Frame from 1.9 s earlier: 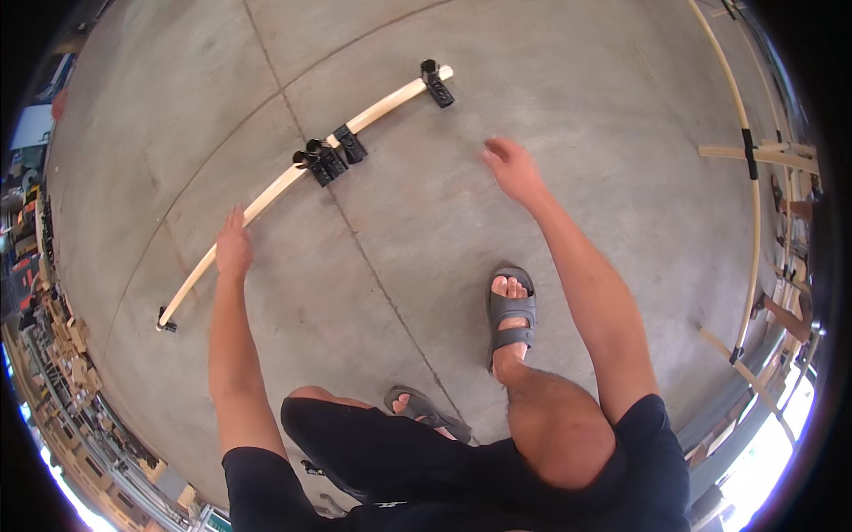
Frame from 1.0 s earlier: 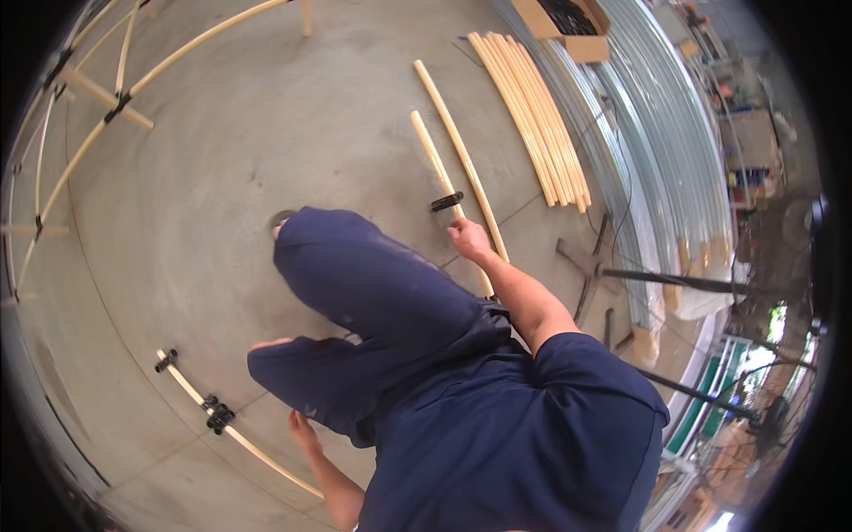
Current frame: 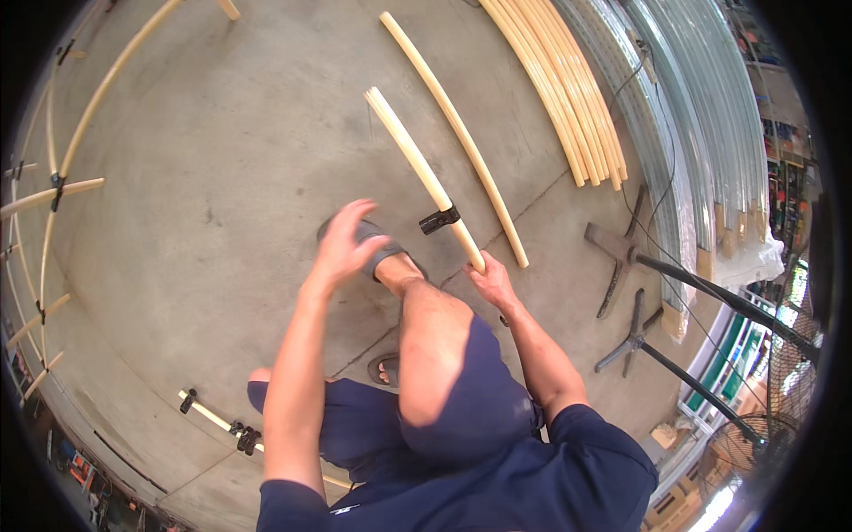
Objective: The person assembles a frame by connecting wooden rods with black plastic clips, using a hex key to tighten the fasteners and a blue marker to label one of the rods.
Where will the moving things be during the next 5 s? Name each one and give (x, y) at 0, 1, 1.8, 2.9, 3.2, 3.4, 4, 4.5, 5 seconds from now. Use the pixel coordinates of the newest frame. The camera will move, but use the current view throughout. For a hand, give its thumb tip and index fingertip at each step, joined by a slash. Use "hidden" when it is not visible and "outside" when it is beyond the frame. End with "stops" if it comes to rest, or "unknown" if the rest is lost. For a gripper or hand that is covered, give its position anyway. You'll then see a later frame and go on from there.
long wooden rod with spaced black clips: (481, 266) (462, 226) (467, 217) (479, 236) (463, 234) (460, 235) (464, 248) (275, 262) (275, 262)
plain wooden rod: (465, 136) (465, 136) (465, 136) (465, 136) (465, 136) (465, 136) (465, 136) (426, 107) (297, 121)
black plastic connector clip: (439, 219) (426, 188) (436, 181) (440, 167) (416, 177) (387, 140) (369, 121) (362, 127) (362, 127)
left hand: (384, 236)/(374, 210) (430, 215)/(419, 200) (448, 216)/(428, 186) (429, 194)/(421, 179) (405, 194)/(398, 184) (382, 163)/(373, 153) (363, 143)/(356, 130) (298, 187)/(276, 170) (237, 389)/(234, 391)
right hand: (467, 267)/(473, 261) (459, 249)/(464, 248) (461, 242)/(470, 244) (484, 273)/(491, 260) (473, 273)/(478, 257) (477, 280)/(479, 266) (478, 291)/(487, 281) (483, 199)/(498, 183) (444, 177)/(446, 164)

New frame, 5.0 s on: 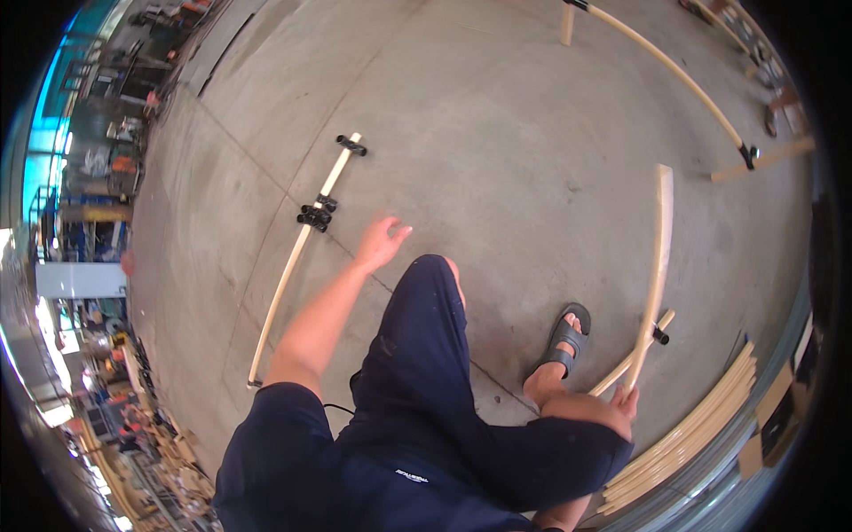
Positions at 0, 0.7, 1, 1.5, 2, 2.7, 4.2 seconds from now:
long wooden rod with a cluster of black clips: (293, 261) (293, 261) (293, 261) (341, 180) (325, 196) (347, 187) (366, 195)
long wooden rod with spaced black clips: (606, 382) (606, 382) (606, 382) (606, 382) (606, 382) (606, 382) (566, 388)
plain wooden rod: (658, 279) (456, 211) (444, 202) (446, 206) (443, 199) (454, 202) (526, 238)
black plastic connector clip: (659, 335) (659, 335) (659, 335) (659, 335) (659, 335) (659, 335) (618, 311)
left hand: (409, 229)/(398, 221) (315, 191)/(306, 183) (345, 173)/(331, 167) (362, 163)/(358, 167) (363, 162)/(358, 167) (375, 160)/(371, 163) (556, 289)/(569, 277)
right hand: (620, 388)/(626, 385) (513, 271)/(521, 258) (511, 263)/(517, 249) (512, 266)/(517, 249) (508, 250)/(511, 234) (515, 260)/(519, 239) (613, 317)/(626, 315)

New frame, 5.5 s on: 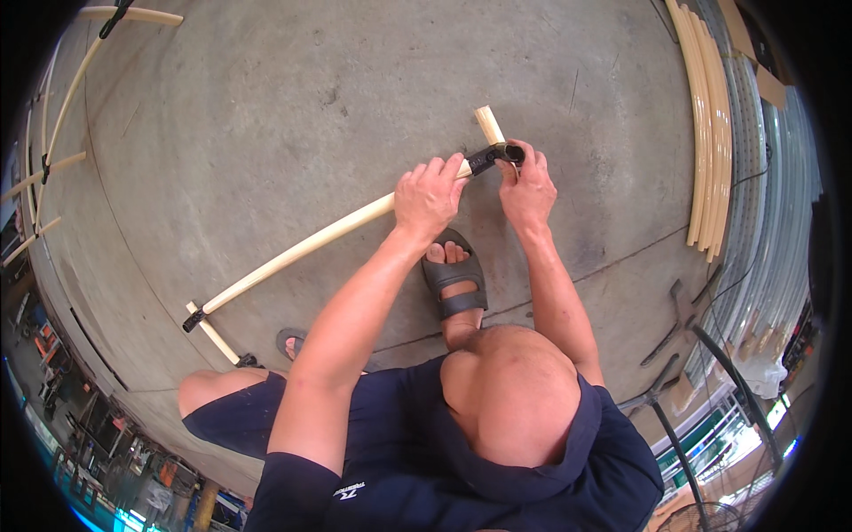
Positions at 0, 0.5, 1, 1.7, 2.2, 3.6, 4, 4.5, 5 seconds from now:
long wooden rod with a cluster of black clips: (228, 352) (228, 352) (228, 352) (228, 352) (228, 352) (269, 396) (246, 367) (251, 398) (251, 398)
long wooden rod with spaced black clips: (523, 246) (535, 266) (540, 282) (529, 278) (521, 278) (482, 280) (482, 270) (461, 292) (390, 268)
plain wooden rod: (326, 234) (328, 234) (328, 233) (327, 234) (326, 234) (321, 220) (316, 223) (318, 226) (301, 243)
black plastic connector clip: (495, 157) (490, 158) (489, 157) (477, 160) (476, 163) (507, 142) (519, 137) (510, 141) (483, 159)
left hand: (463, 183)/(459, 156) (464, 182)/(461, 153) (466, 181)/(460, 156) (456, 186)/(450, 156) (458, 186)/(453, 161) (184, 310)/(193, 312) (193, 306)/(205, 306) (236, 331)/(237, 330) (316, 359)/(312, 357)
right hand: (504, 161)/(513, 143) (497, 162)/(508, 133) (499, 164)/(511, 133) (489, 178)/(497, 157) (491, 184)/(501, 169) (524, 155)/(531, 136) (536, 150)/(543, 131) (533, 166)/(537, 142) (519, 203)/(535, 179)

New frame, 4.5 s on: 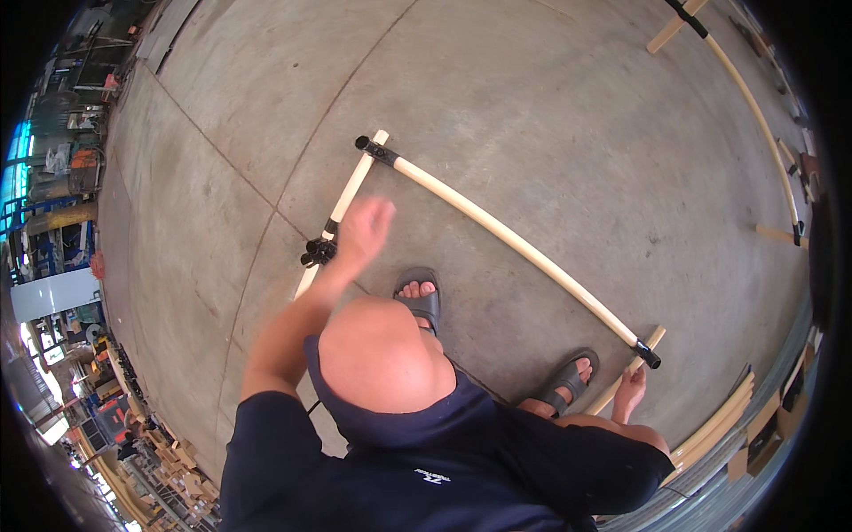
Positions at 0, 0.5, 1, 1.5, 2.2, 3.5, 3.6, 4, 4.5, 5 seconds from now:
long wooden rod with a cluster of black clips: (305, 283) (305, 283) (305, 283) (305, 283) (287, 297) (295, 299) stops
long wooden rod with spaced black clips: (599, 403) (639, 372) (639, 372) (639, 372) (639, 372) (639, 372) (639, 372) (639, 372) (639, 372) (567, 436)
plain wooden rod: (524, 247) (519, 246) (519, 246) (519, 246) (506, 243) (537, 243) stops
black plastic connector clip: (647, 354) (643, 351) (643, 351) (643, 351) (627, 363) hidden hidden (640, 366) stops
left hand: (391, 210)/(386, 208) (404, 312)/(402, 305) (358, 367)/(358, 359) (332, 347)/(317, 333) (341, 245)/(331, 230) unknown
right hand: (626, 369)/(638, 361) (608, 380)/(626, 378) (637, 229)/(634, 224) (579, 285)/(578, 283) (595, 376)/(604, 372) (611, 267)/(611, 247) (616, 266)/(621, 247) (615, 283)/(630, 269) (641, 365)/(649, 356) (592, 384)/(605, 381)

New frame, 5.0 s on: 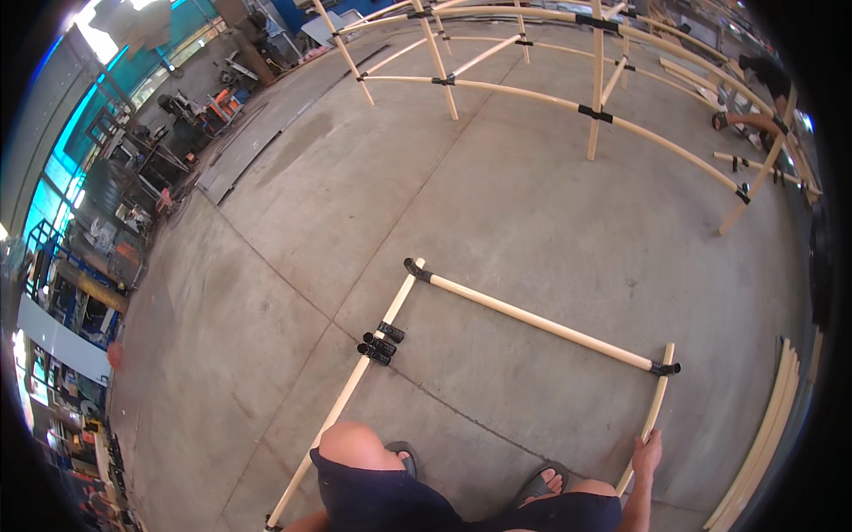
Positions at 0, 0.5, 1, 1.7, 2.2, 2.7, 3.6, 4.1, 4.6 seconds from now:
long wooden rod with spaced black clips: (628, 472) (628, 487) (628, 480) (618, 500) (621, 495) (618, 499) (618, 501) (622, 490) (624, 484)
plain wooden rod: (539, 322) (539, 322) (539, 322) (539, 322) (539, 322) (539, 322) (539, 322) (548, 339) (547, 336)
left hand: (360, 450)/(360, 453) (378, 446)/(378, 449) (358, 450)/(358, 453) (358, 442)/(356, 447) (371, 452)/(370, 454) (362, 437)/(360, 439) (493, 349)/(498, 336) (612, 368)/(614, 355) (615, 367)/(616, 355)
right hand: (639, 442)/(651, 433) (644, 449)/(658, 444) (645, 430)/(656, 430) (648, 426)/(659, 427) (644, 425)/(655, 425) (642, 430)/(651, 432) (640, 437)/(649, 438) (636, 448)/(644, 449) (638, 448)/(646, 451)

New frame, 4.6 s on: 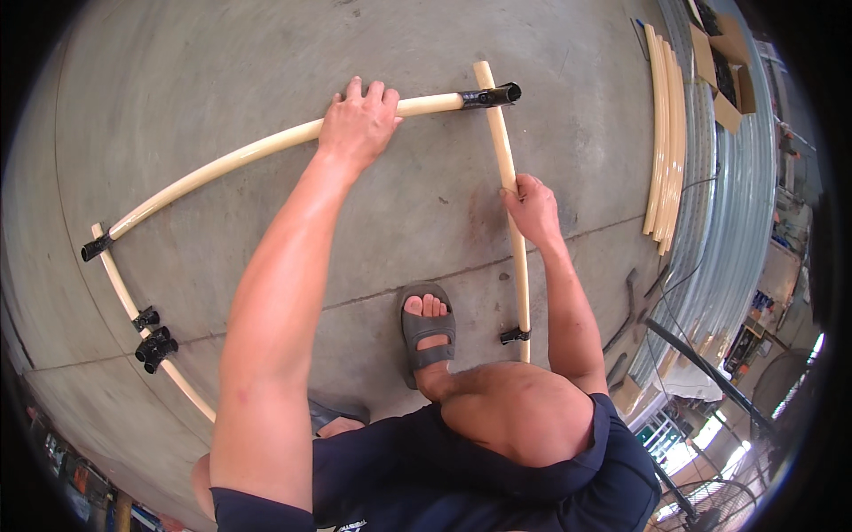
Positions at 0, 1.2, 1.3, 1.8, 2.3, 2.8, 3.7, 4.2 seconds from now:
plain wooden rod: (277, 141) (288, 142) (287, 142) (285, 135) (282, 120) (287, 125) (288, 135) (261, 144)
black plastic connector clip: (490, 97) (494, 96) (493, 96) (496, 93) (501, 73) (499, 82) (491, 92) (494, 93)
left hand: (393, 118)/(383, 102) (469, 115)/(458, 95) (467, 114)/(456, 94) (473, 108)/(461, 93) (479, 85)/(462, 76) (478, 95)/(461, 84) (469, 106)/(459, 96) (367, 125)/(352, 105)
right hand: (504, 195)/(517, 191) (505, 195)/(518, 196) (505, 195)/(520, 196) (509, 200)/(518, 200) (527, 199)/(515, 199) (528, 190)/(511, 193) (507, 197)/(518, 182) (504, 197)/(519, 181)

